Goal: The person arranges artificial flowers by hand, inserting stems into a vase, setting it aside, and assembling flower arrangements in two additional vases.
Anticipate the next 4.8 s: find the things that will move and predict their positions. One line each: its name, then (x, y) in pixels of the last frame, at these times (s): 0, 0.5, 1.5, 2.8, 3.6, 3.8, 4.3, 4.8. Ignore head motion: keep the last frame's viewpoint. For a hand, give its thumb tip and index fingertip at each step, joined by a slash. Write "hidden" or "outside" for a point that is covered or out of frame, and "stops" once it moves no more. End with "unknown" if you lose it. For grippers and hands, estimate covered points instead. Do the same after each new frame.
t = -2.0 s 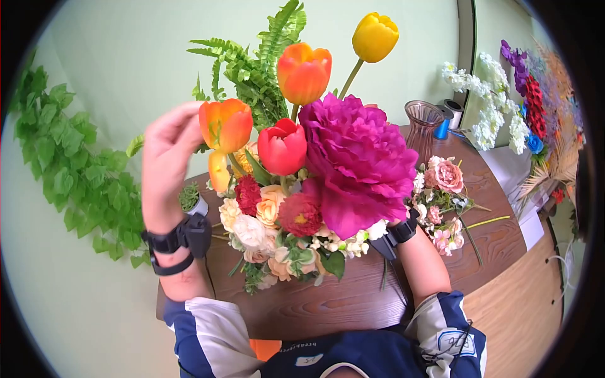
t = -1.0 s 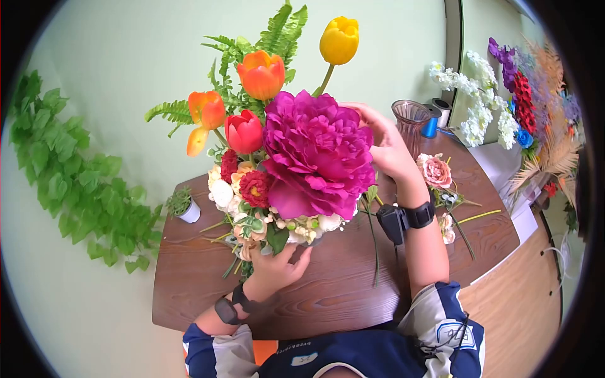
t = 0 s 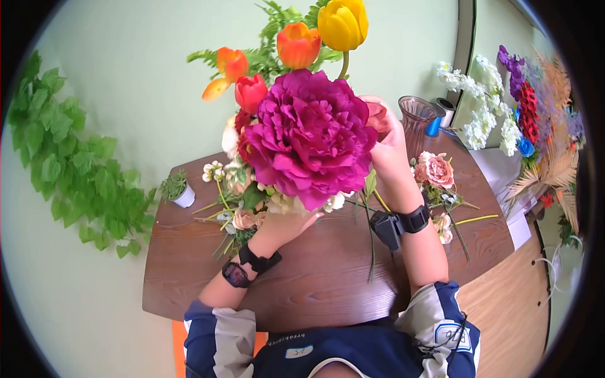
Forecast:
pale pink rose stem: hidden hidden hidden (143, 168) (155, 92) (181, 61) (218, 21) (269, 33)
left hand: (319, 214)/(317, 194) (279, 212)/(275, 214) (277, 219)/(263, 195) (162, 166)/(176, 164) (221, 90)/(236, 92) (242, 77)/(255, 82) (279, 67)/(287, 73) (314, 103)/(328, 108)
right hand: (348, 132)/(352, 102) (338, 186)/(348, 162) unknown

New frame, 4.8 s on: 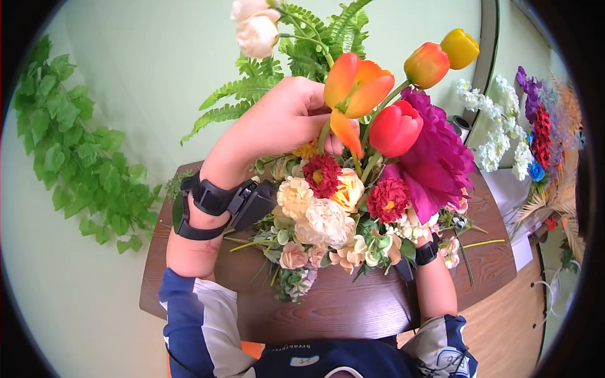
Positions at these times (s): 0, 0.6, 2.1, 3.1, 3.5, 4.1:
pale pink rose stem: (298, 38) (287, 28) (283, 95) (312, 44) (307, 55) (290, 45)
left hand: (342, 122)/(357, 128) (337, 116)/(349, 109) (357, 179)/(353, 171) (343, 85)/(340, 82) (350, 104)/(353, 103) (367, 145)/(372, 123)

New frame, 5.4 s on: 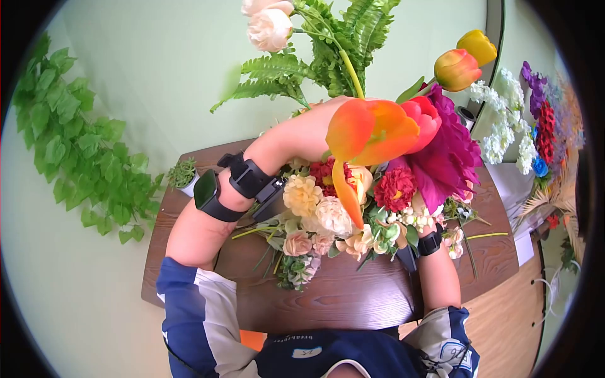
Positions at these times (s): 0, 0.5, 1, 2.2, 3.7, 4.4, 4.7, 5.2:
glass vase with mixed bouquet: hidden hidden hidden (354, 175) (351, 161) (352, 148) (359, 141) (374, 133)
pale pink rose stem: (317, 38) (315, 54) (283, 76) (322, 120) (379, 104) stops
left hand: (363, 160)/(381, 132) (381, 166)/(403, 129) (338, 116)/(355, 97) (317, 110)/(333, 93) (254, 215)/(249, 210) (245, 239)/(243, 220) (267, 266)/(261, 251) (269, 243)/(259, 239)

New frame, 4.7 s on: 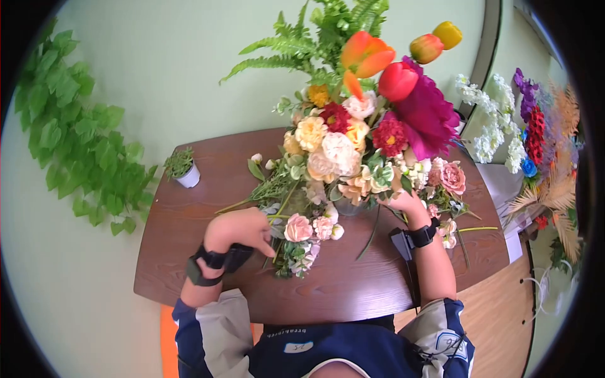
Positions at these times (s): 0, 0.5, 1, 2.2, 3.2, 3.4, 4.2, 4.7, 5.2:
glass vase with mixed bouquet: (359, 134) (372, 128) stops
bunch of pink and lilac flowers: (298, 232) (298, 232) (296, 225) (186, 192) (142, 198) (126, 203) (232, 188) (224, 181) (221, 182)
yellow marigold stem: hidden hidden hidden (261, 163) (261, 163) (261, 163) (261, 163) (261, 163) (254, 186)
white bud sprig with greenery: hidden (244, 180) (244, 180) (244, 180) (244, 180) (244, 180) (244, 180) (244, 180) (258, 185)
left hand: (268, 254)/(261, 240) (269, 232)/(259, 228) (269, 211)/(263, 194) (186, 206)/(179, 188) (139, 156)/(145, 164) (130, 164)/(134, 172) (211, 171)/(217, 175) (226, 207)/(216, 212) (240, 213)/(234, 218)
right hand: (371, 196)/(367, 168) (382, 191)/(385, 162) (383, 193)/(383, 164) (386, 191)/(386, 173) (388, 186)/(387, 178) (387, 187)/(387, 180) (385, 190)/(385, 171) stops

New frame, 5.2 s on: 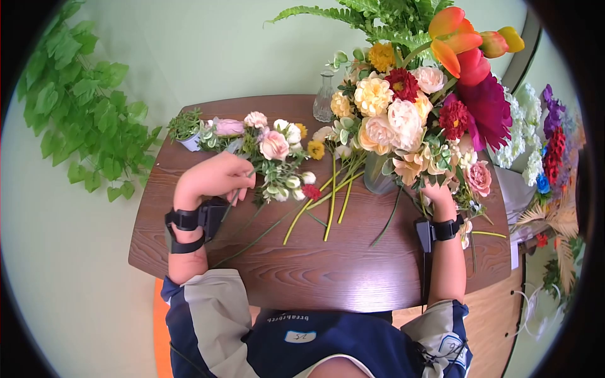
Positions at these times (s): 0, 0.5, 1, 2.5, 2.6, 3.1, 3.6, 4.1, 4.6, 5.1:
glass vase with mixed bouquet: (406, 112) (407, 110) (406, 110) (397, 119) (396, 119) (396, 120) (395, 120) (395, 119) (395, 118) (389, 121)
yellow marigold stem: (274, 156) (249, 89) (269, 138) (145, 148) (141, 150) (166, 81) (285, 116) (127, 111) (143, 143) (146, 149)
white bud sprig with greenery: (284, 156) (262, 74) (284, 136) (293, 159) stops
left hand: (251, 184)/(245, 190) (226, 140)/(233, 148) (227, 137)/(234, 143) (156, 150)/(162, 137) (148, 154)/(156, 141) (140, 132)/(125, 92) (257, 162)/(260, 155) (147, 127)/(137, 89) (172, 129)/(175, 157) (192, 136)/(188, 141)
right hand: (406, 176)/(408, 157) (408, 182)/(411, 164) (407, 180)/(413, 159) (395, 183)/(397, 158) (395, 184)/(397, 160) (395, 185)/(397, 160) (394, 188)/(396, 162) (397, 189)/(397, 163) (398, 191)/(398, 164) (387, 189)/(383, 163)

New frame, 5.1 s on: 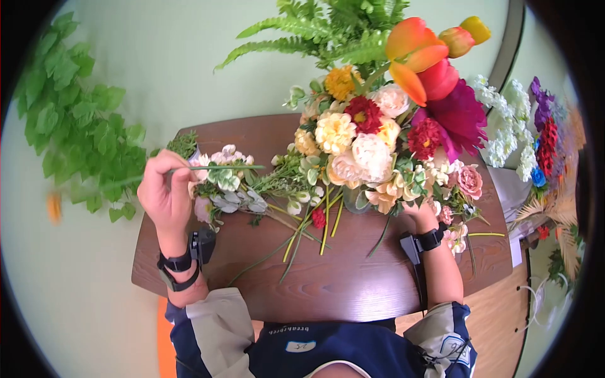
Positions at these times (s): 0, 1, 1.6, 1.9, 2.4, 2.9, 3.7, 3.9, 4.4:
glass vase with mixed bouquet: (378, 134) (364, 142) (363, 141) (347, 147) (345, 141) (349, 142) (346, 144) stops
yellow marigold stem: (147, 177) (159, 176) (150, 184) (157, 220) (206, 106) (234, 98) (270, 130) (298, 186) (310, 153)
left hand: (188, 163)/(185, 167) (205, 169)/(196, 165) (206, 177)/(197, 177) (211, 207)/(200, 204) (357, 135)/(357, 137) (381, 166)/(387, 161) (339, 139)/(331, 114) (359, 156)/(366, 149) (326, 154)/(315, 142)
right hand: (380, 201)/(375, 175) (369, 218)/(368, 180) (368, 218)/(363, 184) (368, 223)/(365, 182) (363, 227)/(356, 185) (365, 229)/(355, 182) (366, 230)/(357, 180) (368, 230)/(358, 182) (362, 226)/(356, 183)

